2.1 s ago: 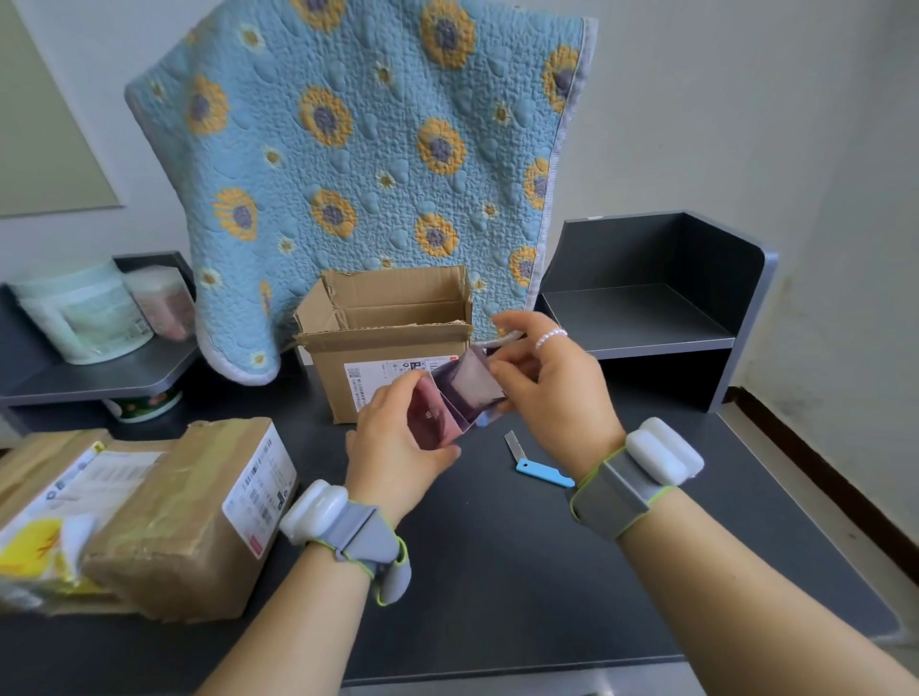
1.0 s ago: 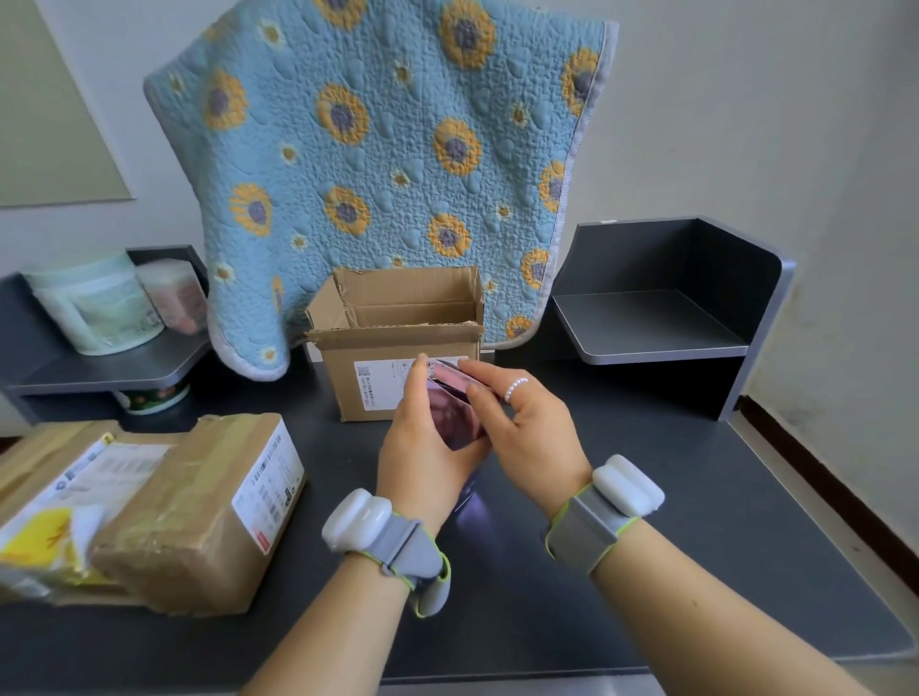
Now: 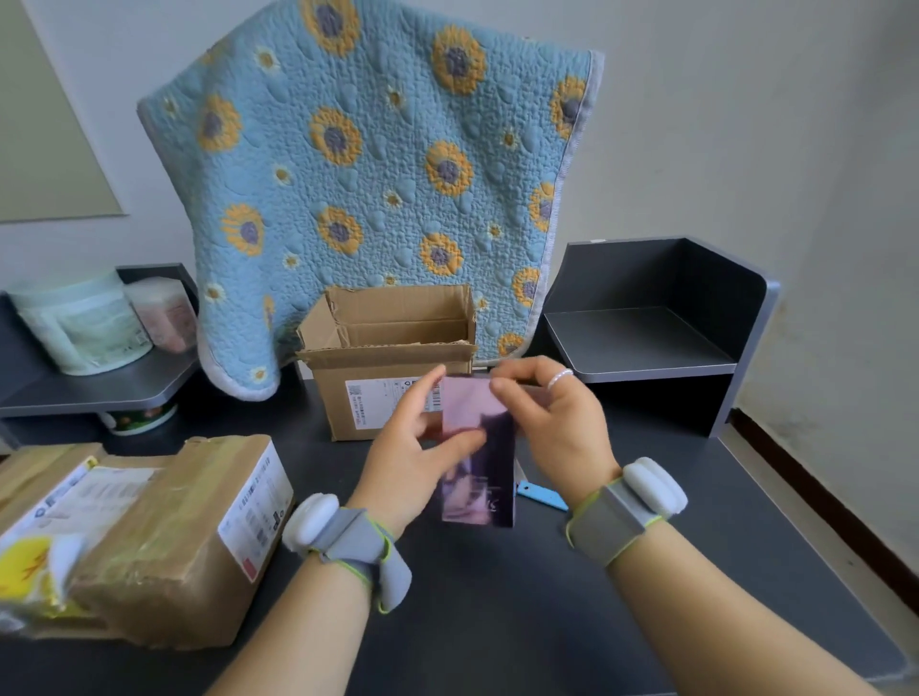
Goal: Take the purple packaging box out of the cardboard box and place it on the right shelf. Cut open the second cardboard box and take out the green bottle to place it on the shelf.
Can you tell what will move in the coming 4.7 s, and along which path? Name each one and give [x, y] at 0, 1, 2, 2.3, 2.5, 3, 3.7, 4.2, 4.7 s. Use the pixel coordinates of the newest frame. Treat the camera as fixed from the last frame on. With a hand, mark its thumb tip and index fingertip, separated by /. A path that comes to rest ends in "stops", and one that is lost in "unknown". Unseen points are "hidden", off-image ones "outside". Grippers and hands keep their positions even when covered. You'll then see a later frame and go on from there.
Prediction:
shiny purple packaging box: [478, 452] [651, 259] [654, 268] stops
blue folding knife: [537, 492] [537, 492] [504, 479] [494, 475] [487, 473] [485, 474] [482, 475] [480, 472] [489, 477]
small cardboard box wrapped in yellowish tape: [184, 538] [184, 538] [184, 538] [132, 566] [193, 542] [361, 503] [384, 482] stops
left hand: [485, 438]/[455, 363] [622, 281]/[621, 262] [408, 405]/[396, 376] [297, 482]/[239, 440] [346, 486]/[301, 437] [427, 494]/[397, 389] [461, 497]/[440, 404] stops
right hand: [490, 386]/[490, 384] [642, 281]/[657, 248] [484, 473]/[483, 464] [503, 499]/[505, 483] [514, 515]/[491, 473] [510, 478]/[495, 458] [467, 428]/[458, 421] [466, 426]/[454, 419] [460, 437]/[450, 434]

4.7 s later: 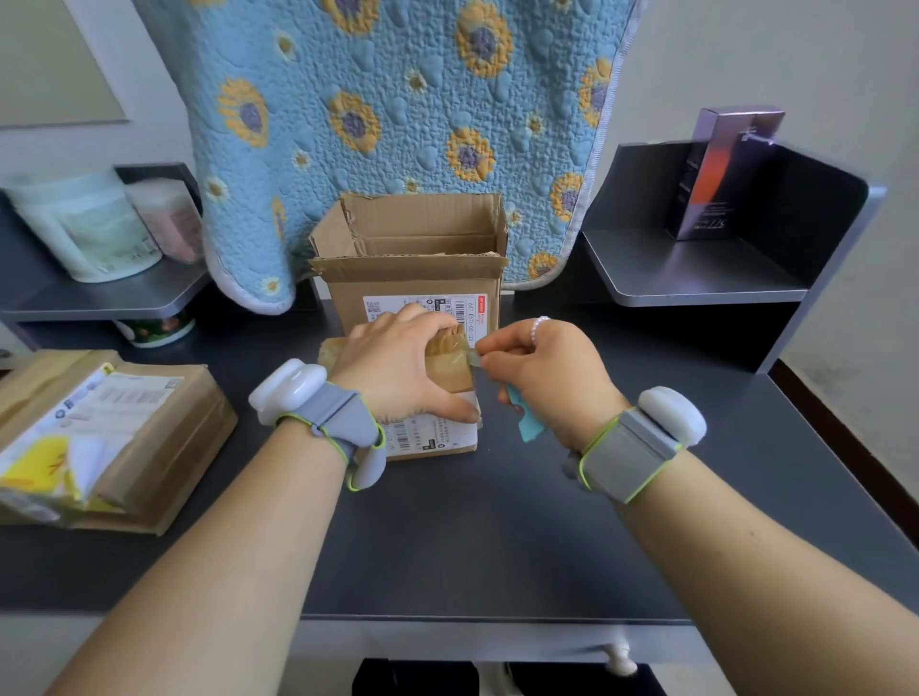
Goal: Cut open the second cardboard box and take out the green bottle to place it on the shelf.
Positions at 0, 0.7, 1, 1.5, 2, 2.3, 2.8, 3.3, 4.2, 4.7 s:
blue folding knife: [517, 400] [521, 385] [488, 349] [486, 318] [464, 319] hidden hidden hidden [487, 373] [511, 365]
small cardboard box wrapped in yellowish tape: [405, 395] [411, 398] [409, 404] [485, 418] [490, 417] [489, 418] [493, 418] [475, 411] [433, 403] [438, 406]
left hand: [487, 414]/[465, 321] [490, 407]/[458, 320] [463, 363]/[441, 337] [482, 354]/[443, 321] [485, 348]/[444, 326] [466, 339]/[437, 327] [472, 342]/[442, 332] [430, 345]/[407, 337] [377, 353]/[362, 315] [447, 334]/[451, 331]
right hand: [486, 359]/[476, 354] [505, 334]/[501, 329] [489, 340]/[486, 337] [490, 309]/[481, 301] [495, 315]/[478, 309] [495, 319]/[477, 318] [498, 331]/[482, 333] [481, 348]/[460, 355] [478, 365]/[473, 364] [510, 355]/[503, 357]

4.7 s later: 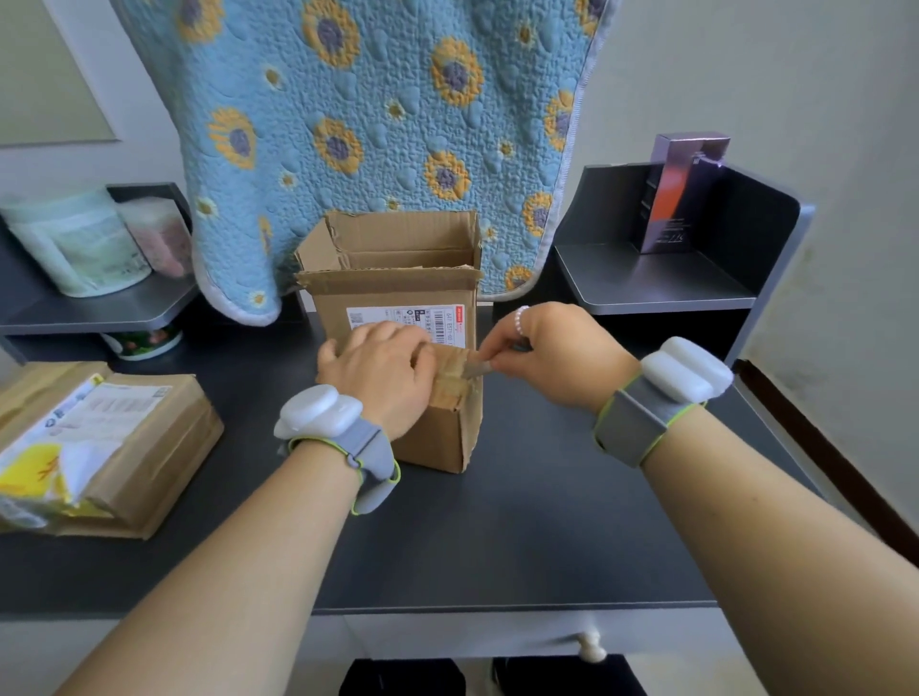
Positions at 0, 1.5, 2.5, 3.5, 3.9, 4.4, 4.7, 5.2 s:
blue folding knife: [481, 367] [497, 394] [478, 373] [517, 399] [526, 432] [502, 478] stops
small cardboard box wrapped in yellowish tape: [414, 406] [395, 394] [395, 396] [397, 399] [401, 404] stops
left hand: [424, 340]/[428, 338] [467, 409]/[450, 327] [470, 411]/[452, 333] [469, 421]/[455, 337] [470, 437]/[465, 339] [455, 427]/[433, 355] [454, 429]/[410, 383] [471, 426]/[433, 369]
right hand: [481, 358]/[474, 360] [480, 352]/[469, 352] [485, 367]/[473, 367] [488, 383]/[477, 385] [517, 398]/[506, 399] [423, 363]/[436, 351] [428, 373]/[449, 361] [457, 365]/[459, 362]

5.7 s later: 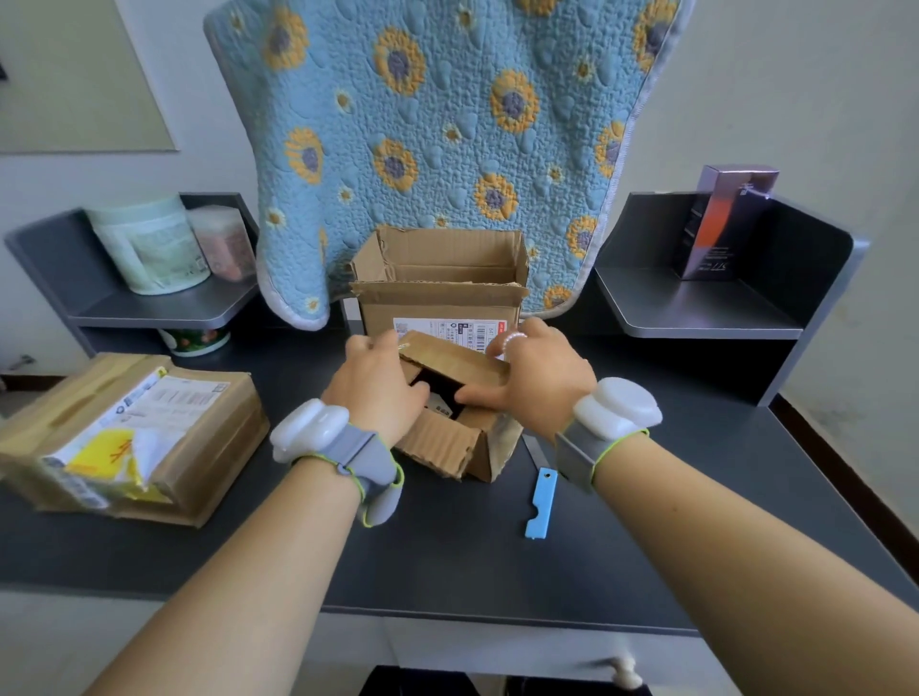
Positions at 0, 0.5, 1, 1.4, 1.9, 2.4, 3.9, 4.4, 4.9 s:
small cardboard box wrapped in yellowish tape: [442, 409] [444, 415] [432, 398] [444, 392] [449, 394] [430, 377] [424, 353] stops
green pump bottle: [438, 406] [438, 406] [438, 406] [424, 397] [428, 396] [434, 381] [598, 233] [654, 233] [670, 230]
left hand: [419, 377]/[394, 339] [404, 335]/[380, 380] [360, 330]/[349, 384] [365, 322]/[355, 381] [377, 320]/[369, 375] [354, 333]/[355, 374] [602, 224]/[596, 211] [660, 241]/[642, 228] [637, 241]/[635, 219]
right hand: [452, 384]/[486, 350] [520, 351]/[506, 326] [452, 369]/[466, 373] [479, 387]/[475, 392] [486, 401]/[470, 381] [437, 339]/[430, 324] [604, 249]/[617, 218] [663, 262]/[654, 241] [660, 260]/[657, 243]

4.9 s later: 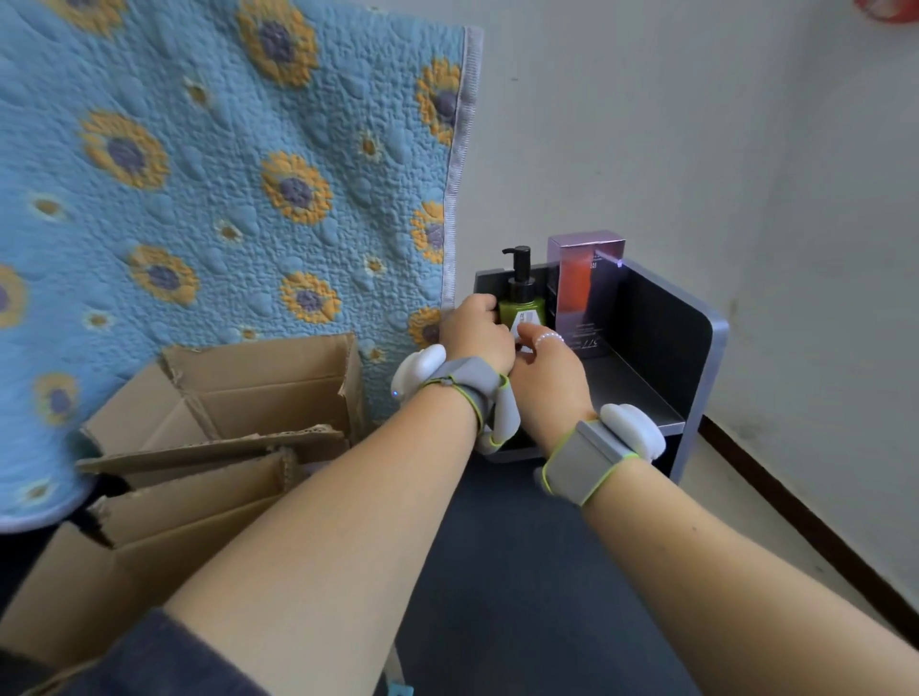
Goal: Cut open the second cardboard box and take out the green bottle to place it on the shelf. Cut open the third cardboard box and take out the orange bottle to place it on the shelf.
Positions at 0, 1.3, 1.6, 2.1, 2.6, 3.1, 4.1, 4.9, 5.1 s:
blue folding knife: [399, 686] [399, 686] [399, 686] [399, 686] [399, 686] [399, 686] outside [492, 646] [441, 598]
small cardboard box wrapped in yellowish tape: [165, 567] [212, 606] [134, 542] [163, 229] [259, 416] [260, 394] stops
small cardboard box with white and yellow label: outside outside outside outside outside outside [228, 605] [290, 595] [291, 594]
left hand: [493, 328]/[491, 299] [122, 513]/[133, 517] outside/[16, 461] [145, 475]/[154, 426] [107, 486]/[131, 460] outside outside/[201, 518] [308, 536]/[298, 514] [360, 621]/[307, 495]
right hand: [516, 353]/[515, 327] [292, 573]/[274, 552] [283, 495]/[221, 518] [295, 288]/[264, 266] [299, 370]/[314, 387] [182, 488]/[173, 471] [399, 665]/[414, 620] [460, 604]/[457, 605] [446, 589]/[449, 588]

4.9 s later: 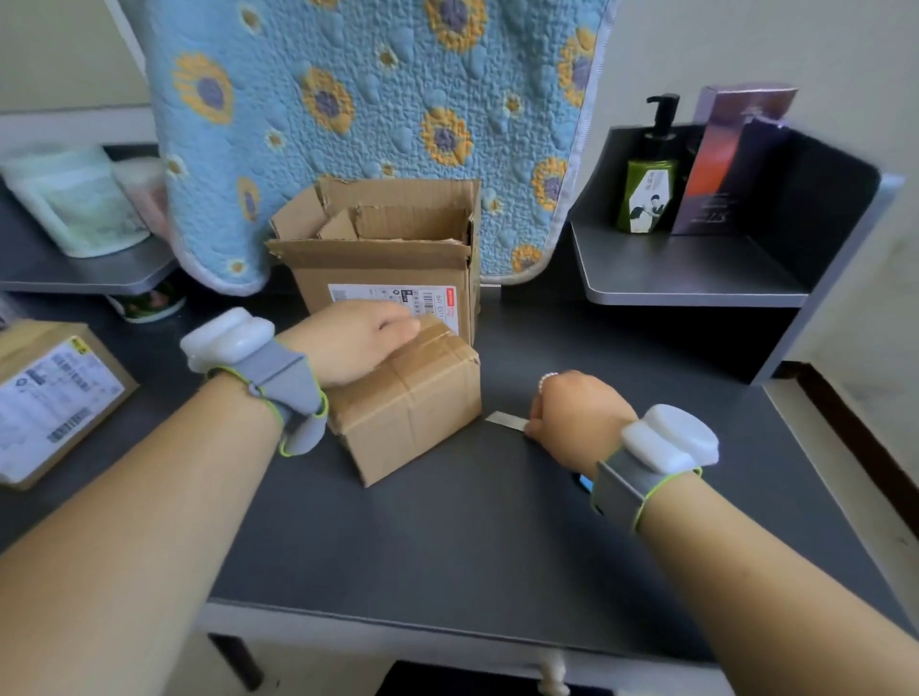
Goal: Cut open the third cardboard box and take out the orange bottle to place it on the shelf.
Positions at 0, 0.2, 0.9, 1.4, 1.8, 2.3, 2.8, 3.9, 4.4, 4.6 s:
blue folding knife: [560, 459] [521, 416] [456, 452] [475, 455] [457, 468] [468, 444] [467, 442] [470, 459] [470, 482] [463, 488]
small cardboard box with white and yellow label: [399, 395] [390, 400] [343, 428] [339, 410] [346, 425] [356, 421] stops
left hand: [433, 325]/[420, 320] [468, 390]/[428, 305] [429, 452]/[441, 339] [415, 414]/[423, 309] [428, 450]/[443, 334] [441, 446]/[450, 337] [441, 446]/[451, 340] [443, 444]/[452, 341] [440, 446]/[455, 342] [436, 441]/[454, 339]
right hand: [541, 418]/[538, 419] [532, 401]/[534, 401] [457, 388]/[445, 371] [475, 396]/[462, 383] [441, 374]/[435, 371] [465, 368]/[456, 372] [467, 366]/[455, 371] [461, 383]/[448, 390] [449, 399]/[438, 407] [444, 403]/[433, 411]

